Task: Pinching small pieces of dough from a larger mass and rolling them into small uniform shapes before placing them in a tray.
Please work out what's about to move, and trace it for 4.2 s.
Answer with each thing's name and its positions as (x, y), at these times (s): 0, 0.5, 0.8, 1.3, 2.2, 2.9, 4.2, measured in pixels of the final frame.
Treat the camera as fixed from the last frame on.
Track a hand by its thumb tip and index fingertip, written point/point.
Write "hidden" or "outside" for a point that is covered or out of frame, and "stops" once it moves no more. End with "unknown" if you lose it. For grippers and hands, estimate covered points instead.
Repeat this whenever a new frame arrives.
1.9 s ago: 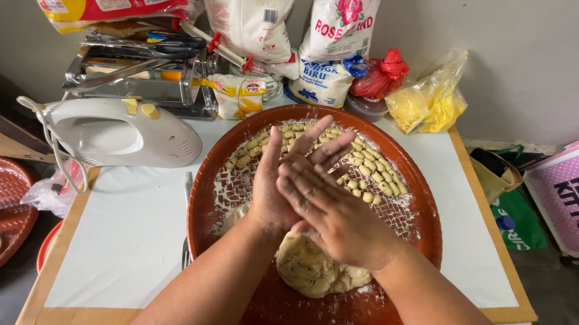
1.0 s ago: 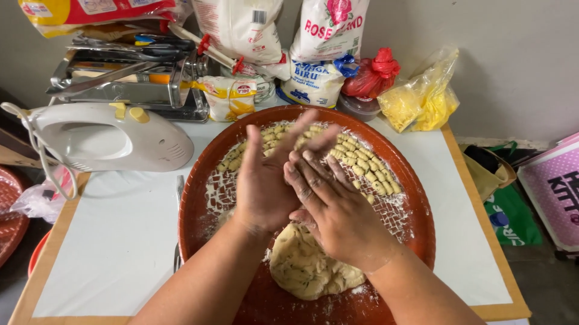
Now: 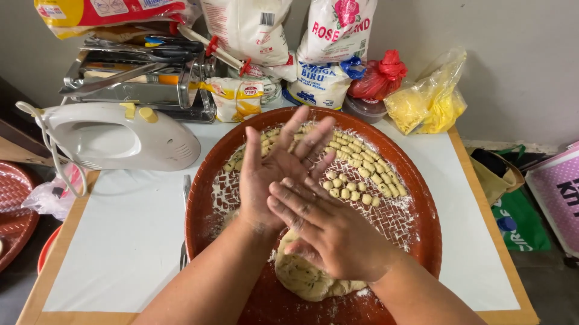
left hand: (247, 127)/(307, 108) (265, 132)/(329, 120) (242, 127)/(300, 105) (265, 132)/(327, 121) (258, 128)/(321, 117) (262, 131)/(325, 119) (253, 128)/(307, 112)
right hand: (282, 252)/(272, 204) (283, 246)/(273, 198) (284, 249)/(273, 204) (283, 238)/(277, 191) (299, 221)/(296, 170) (287, 233)/(281, 182) (369, 162)/(370, 141)

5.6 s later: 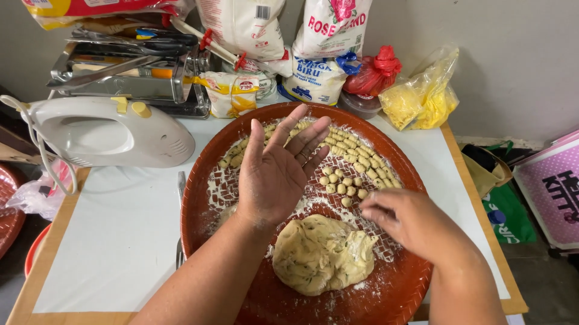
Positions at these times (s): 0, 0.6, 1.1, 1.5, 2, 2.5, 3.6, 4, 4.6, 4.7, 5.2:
small dough piece: hidden hidden hidden (385, 236) (388, 225) (395, 179) (323, 180) (296, 180) hidden hidden hidden
left hand: (255, 121)/(305, 106) (257, 123)/(307, 108) (258, 124)/(308, 109) (262, 123)/(310, 111) (262, 122)/(311, 110) (261, 122)/(311, 110) (273, 125)/(323, 117) (268, 127)/(328, 118) (242, 122)/(303, 100) (252, 121)/(317, 107) (235, 122)/(300, 98)
right hand: (366, 222)/(359, 209) (358, 244)/(348, 234) (360, 250)/(353, 240) (379, 240)/(373, 233) (389, 226)/(384, 214) (419, 197)/(404, 176) (315, 187)/(297, 176) (301, 189)/(296, 164) (281, 234)/(261, 191) (285, 215)/(275, 167) (298, 204)/(286, 163)

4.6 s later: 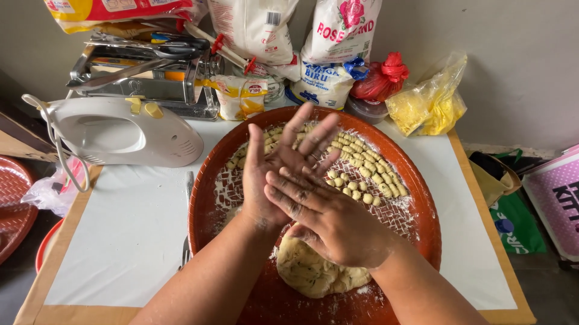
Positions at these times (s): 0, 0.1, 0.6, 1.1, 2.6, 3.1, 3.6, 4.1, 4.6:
left hand: (251, 124)/(311, 104) (260, 124)/(324, 111) (244, 124)/(308, 102) (239, 123)/(298, 99) (251, 122)/(314, 107) (250, 123)/(305, 105) (268, 128)/(330, 116) (262, 124)/(326, 114) (244, 125)/(301, 103)
right hand: (286, 235)/(267, 191) (290, 216)/(282, 169) (303, 206)/(293, 165) (298, 227)/(281, 185) (305, 209)/(301, 161) (290, 235)/(278, 190) (278, 242)/(270, 189) (296, 216)/(296, 158) (299, 220)/(294, 171)

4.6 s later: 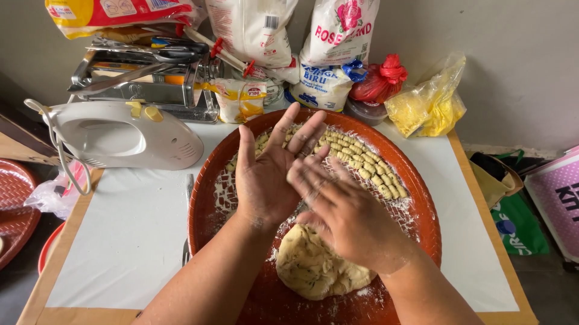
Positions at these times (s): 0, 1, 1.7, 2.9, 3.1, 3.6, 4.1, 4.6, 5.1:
small dough piece: hidden (296, 183) (357, 150) (339, 203) (339, 203) (339, 203) (339, 203) hidden hidden
small dough piece: hidden hidden hidden hidden hidden (390, 246) (402, 229) (317, 205) (295, 181)
left hand: (242, 128)/(298, 106) (262, 128)/(318, 115) (277, 129)/(311, 119) (276, 129)/(310, 120) (278, 128)/(311, 121) (278, 129)/(312, 121) (281, 130)/(314, 121) (291, 133)/(331, 130) (280, 128)/(324, 122)
right hand: (297, 222)/(291, 174) (318, 192)/(310, 155) (363, 152)/(356, 143) (362, 251)/(362, 230) (362, 254)/(361, 238) (385, 249)/(382, 242) (405, 229)/(400, 218) (319, 205)/(310, 196) (323, 190)/(300, 168)

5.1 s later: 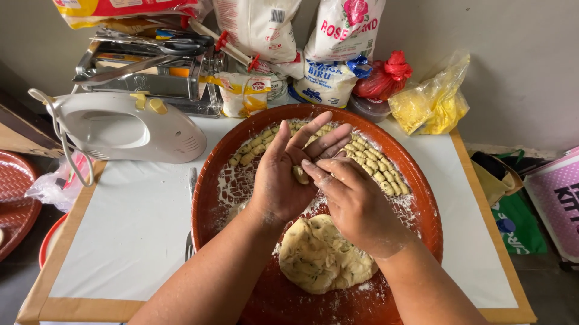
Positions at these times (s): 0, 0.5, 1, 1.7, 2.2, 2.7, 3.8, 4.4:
left hand: (286, 122)/(330, 116) (265, 119)/(333, 107) (246, 116)/(308, 96) (273, 118)/(336, 113) (254, 116)/(311, 99) (261, 119)/(315, 104) (254, 117)/(308, 101) (270, 119)/(327, 111)
right hand: (328, 184)/(306, 162) (300, 205)/(299, 154) (301, 214)/(300, 162) (300, 211)/(297, 161) (305, 209)/(305, 161) (288, 241)/(280, 191) (295, 228)/(289, 182) (296, 216)/(297, 161)

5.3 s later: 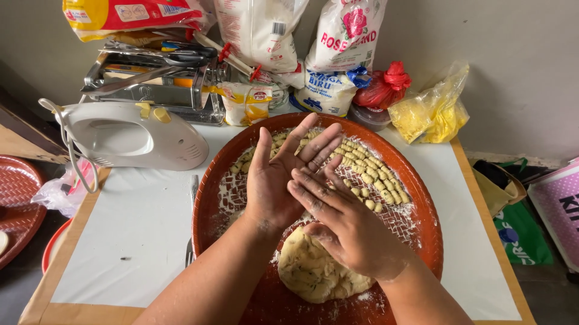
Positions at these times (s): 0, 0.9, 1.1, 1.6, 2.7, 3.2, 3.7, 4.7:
small dough piece: hidden hidden (355, 164) (333, 195) (327, 198) (327, 198) (327, 198) hidden
small dough piece: hidden hidden hidden hidden hidden (364, 252) (376, 249) (326, 208)
left hand: (264, 129)/(316, 118) (269, 128)/(317, 117) (269, 128)/(317, 118) (272, 128)/(318, 118) (271, 128)/(317, 119) (272, 128)/(317, 119) (273, 129)/(318, 119) (287, 134)/(334, 129)
right hand: (305, 230)/(291, 187) (355, 163)/(350, 153) (349, 172)/(348, 158) (331, 195)/(327, 195) (353, 271)/(351, 235) (358, 260)/(351, 251) (377, 251)/(372, 243) (334, 216)/(327, 199)

